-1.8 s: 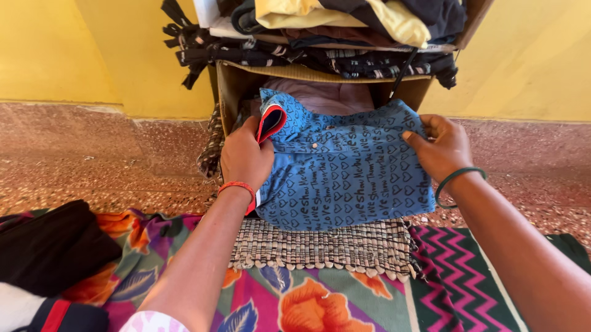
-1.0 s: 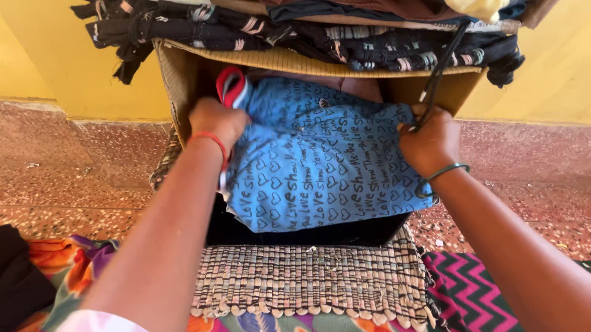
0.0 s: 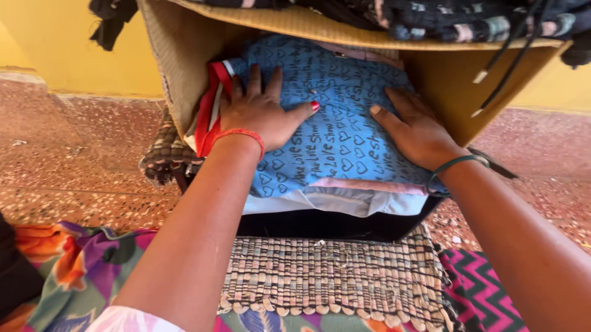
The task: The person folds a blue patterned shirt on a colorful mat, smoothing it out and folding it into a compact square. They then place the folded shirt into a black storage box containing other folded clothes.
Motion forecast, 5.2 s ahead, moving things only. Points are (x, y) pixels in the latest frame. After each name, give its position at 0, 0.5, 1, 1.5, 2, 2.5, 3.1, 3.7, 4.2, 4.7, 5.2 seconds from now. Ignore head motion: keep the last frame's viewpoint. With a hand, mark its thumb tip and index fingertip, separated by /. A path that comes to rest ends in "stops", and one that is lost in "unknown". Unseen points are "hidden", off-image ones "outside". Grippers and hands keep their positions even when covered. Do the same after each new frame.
blue patterned shirt: (328, 120) (308, 140) stops
left hand: (313, 106)/(276, 65) (292, 248)/(283, 187) outside outside outside outside unknown
right hand: (376, 111)/(391, 89) (378, 279)/(378, 243) outside outside outside outside outside outside outside outside outside

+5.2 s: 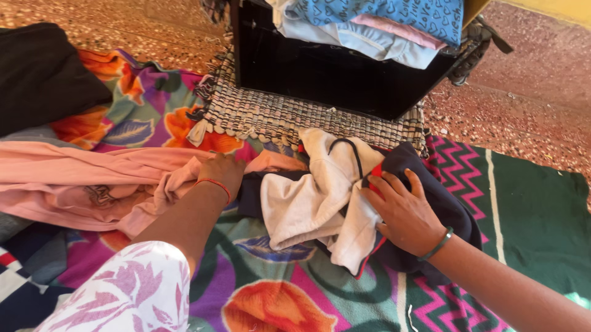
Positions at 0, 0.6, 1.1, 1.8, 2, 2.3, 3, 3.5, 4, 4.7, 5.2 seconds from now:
navy and white hoodie with red stripe: (356, 203) (352, 216) (368, 214) (339, 241) (347, 232) (345, 223) (343, 210) (343, 198) (372, 186) (418, 210) (423, 212)
peach pink garment: (111, 187) (86, 190) (0, 178) (68, 181) stops
left hand: (233, 182)/(237, 166) (140, 143)/(138, 122) outside (287, 200)/(300, 175) (284, 202)/(300, 167) (279, 183)/(281, 156) (243, 181)/(232, 172) (285, 95)/(284, 105) (275, 134)/(279, 135) (368, 172)/(370, 129) (397, 137)/(400, 128)
right hand: (380, 225)/(360, 187) (404, 216)/(395, 194) (437, 135)/(423, 136) (385, 256)/(385, 242) (391, 270)/(390, 251) (383, 285)/(380, 243) (359, 293)/(360, 254) (344, 278)/(348, 252) (464, 194)/(443, 185) (482, 194)/(445, 194) (479, 199)/(481, 183)

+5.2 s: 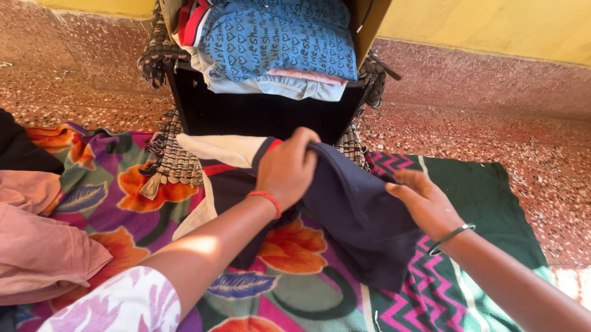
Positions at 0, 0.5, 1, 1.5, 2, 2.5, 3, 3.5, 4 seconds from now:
navy and white hoodie with red stripe: (319, 198) (323, 212) (318, 205) (323, 199) (315, 178) (316, 205) (319, 213) (325, 186) (319, 174)
left hand: (313, 149)/(314, 142) (333, 224)/(349, 206) (281, 248)/(304, 244) (312, 245)/(321, 234) (291, 80)/(291, 103) (264, 189)/(234, 178) (261, 211)/(255, 199) (203, 125)/(209, 134) (149, 29)/(158, 37)
right hand: (391, 185)/(396, 172) (380, 170)/(378, 164) (380, 167)/(376, 166) (391, 163)/(389, 164) (374, 225)/(385, 229) (383, 212)/(396, 195) (400, 264)/(417, 252) (457, 200)/(445, 191) (491, 112)/(488, 104)

